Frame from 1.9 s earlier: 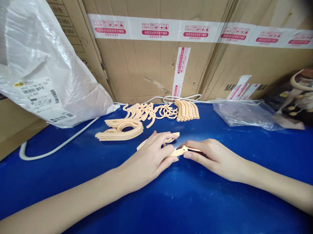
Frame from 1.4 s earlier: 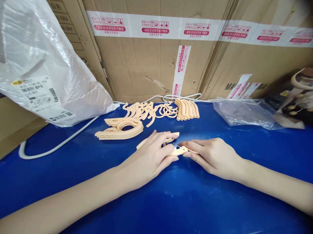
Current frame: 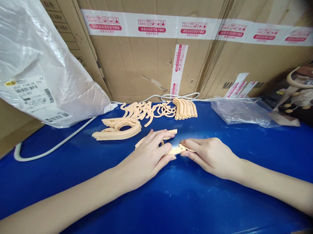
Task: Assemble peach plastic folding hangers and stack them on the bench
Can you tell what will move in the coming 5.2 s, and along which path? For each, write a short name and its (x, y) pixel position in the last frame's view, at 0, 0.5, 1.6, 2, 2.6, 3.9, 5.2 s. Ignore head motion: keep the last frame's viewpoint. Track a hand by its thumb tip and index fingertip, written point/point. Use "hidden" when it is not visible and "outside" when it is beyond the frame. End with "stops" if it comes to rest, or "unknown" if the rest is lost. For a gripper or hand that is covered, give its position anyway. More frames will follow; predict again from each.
right hand: (183, 153)/(186, 153) (184, 153)/(187, 154) (184, 153)/(184, 150) (183, 152)/(189, 156) (181, 152)/(191, 158) (184, 153)/(193, 152) (182, 158)/(192, 156)

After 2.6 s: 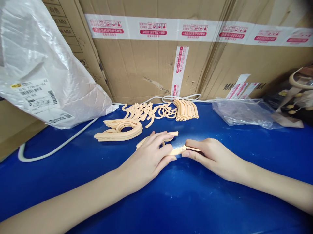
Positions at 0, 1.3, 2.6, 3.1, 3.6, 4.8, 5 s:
peach plastic folding hanger: (171, 146) (172, 148) (172, 151) (169, 158) (171, 157) (171, 154) (176, 156)
left hand: (174, 157)/(170, 160) (175, 158)/(173, 161) (176, 162)/(172, 165) (160, 150)/(167, 147) (164, 146)/(168, 139) (152, 146)/(172, 140) (160, 151)/(179, 143)
right hand: (183, 153)/(192, 159) (185, 155)/(195, 154) (184, 159)/(194, 158) (192, 165)/(191, 166) (196, 167)/(185, 170) (192, 146)/(182, 147) (190, 144)/(184, 143)

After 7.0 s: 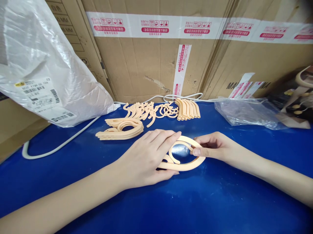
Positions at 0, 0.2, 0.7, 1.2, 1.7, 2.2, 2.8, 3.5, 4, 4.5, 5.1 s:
peach plastic folding hanger: (180, 154) (174, 141) (123, 122) (122, 124) stops
left hand: (178, 170)/(181, 135) (170, 154)/(175, 123) (123, 132)/(125, 109) (121, 134)/(123, 110) (121, 135)/(124, 112) (122, 134)/(125, 112) (123, 135)/(125, 112) (109, 120)/(109, 115) (133, 133)/(142, 119) (156, 168)/(166, 148) (155, 167)/(165, 149)
right hand: (192, 150)/(193, 157) (198, 134)/(194, 146) (189, 154)/(181, 142) unknown

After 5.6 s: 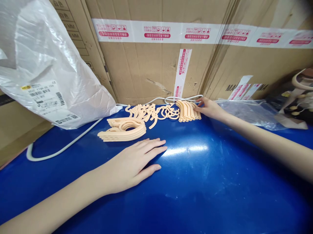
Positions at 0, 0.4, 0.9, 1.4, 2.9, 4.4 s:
long curved peach hanger arm: (197, 108) (201, 107) (198, 108) (179, 159) stops
long curved peach hanger arm: (194, 109) (199, 109) (196, 110) (179, 163) stops
left hand: (160, 167)/(169, 150) (160, 168)/(169, 150) (159, 164)/(169, 145) (164, 168)/(167, 162) (162, 171)/(163, 161) (162, 174)/(160, 165)
right hand: (194, 109)/(195, 103) (197, 109)/(200, 103) (202, 116)/(202, 106) (186, 165)/(183, 163) (181, 167)/(187, 163) (181, 161)/(186, 157)

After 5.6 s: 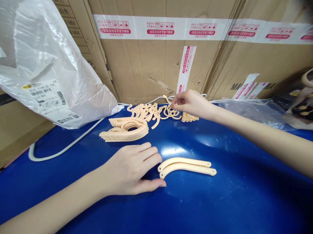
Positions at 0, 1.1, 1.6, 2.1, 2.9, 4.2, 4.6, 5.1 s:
peach plastic hanger hook: (174, 112) (161, 145) (168, 145) stops
pair of short peach hanger end pieces: hidden hidden hidden hidden (201, 135) (189, 139) stops
left hand: (165, 183)/(159, 166) (152, 121)/(148, 127) (165, 121)/(153, 115) (161, 118)/(152, 119) (191, 135)/(188, 135) (167, 171)/(172, 148) (167, 168)/(168, 150) (168, 168)/(168, 150)
right hand: (173, 106)/(174, 108) (161, 141)/(164, 142) (184, 132)/(184, 133) (199, 138)/(198, 140) (207, 138)/(196, 131) (198, 138)/(192, 131) stops

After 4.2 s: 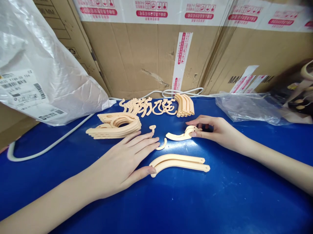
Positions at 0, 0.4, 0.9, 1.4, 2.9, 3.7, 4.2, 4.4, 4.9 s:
long curved peach hanger arm: (179, 164) (179, 164) (179, 164) (179, 164) (179, 164) (184, 176) (143, 172) (122, 150) (125, 158)
peach plastic hanger hook: (158, 143) (158, 143) (158, 143) (158, 143) (175, 149) (197, 140) (199, 142) (199, 143) (191, 130)
pair of short peach hanger end pieces: (181, 135) (181, 135) (181, 134) (181, 134) (171, 136) stops
left hand: (155, 170)/(162, 145) (154, 167)/(158, 147) (155, 168)/(158, 148) (148, 154)/(157, 146) (152, 178)/(162, 172) (161, 174)/(154, 177) (141, 137)/(146, 150) (147, 148)/(141, 155) (155, 170)/(146, 167)
right hand: (191, 134)/(186, 126) (193, 136)/(185, 130) (193, 135)/(184, 128) (192, 134)/(185, 128) (179, 141)/(175, 143) (179, 157)/(183, 150) (177, 161)/(182, 152) (174, 157)/(171, 153) (175, 143)/(176, 146)

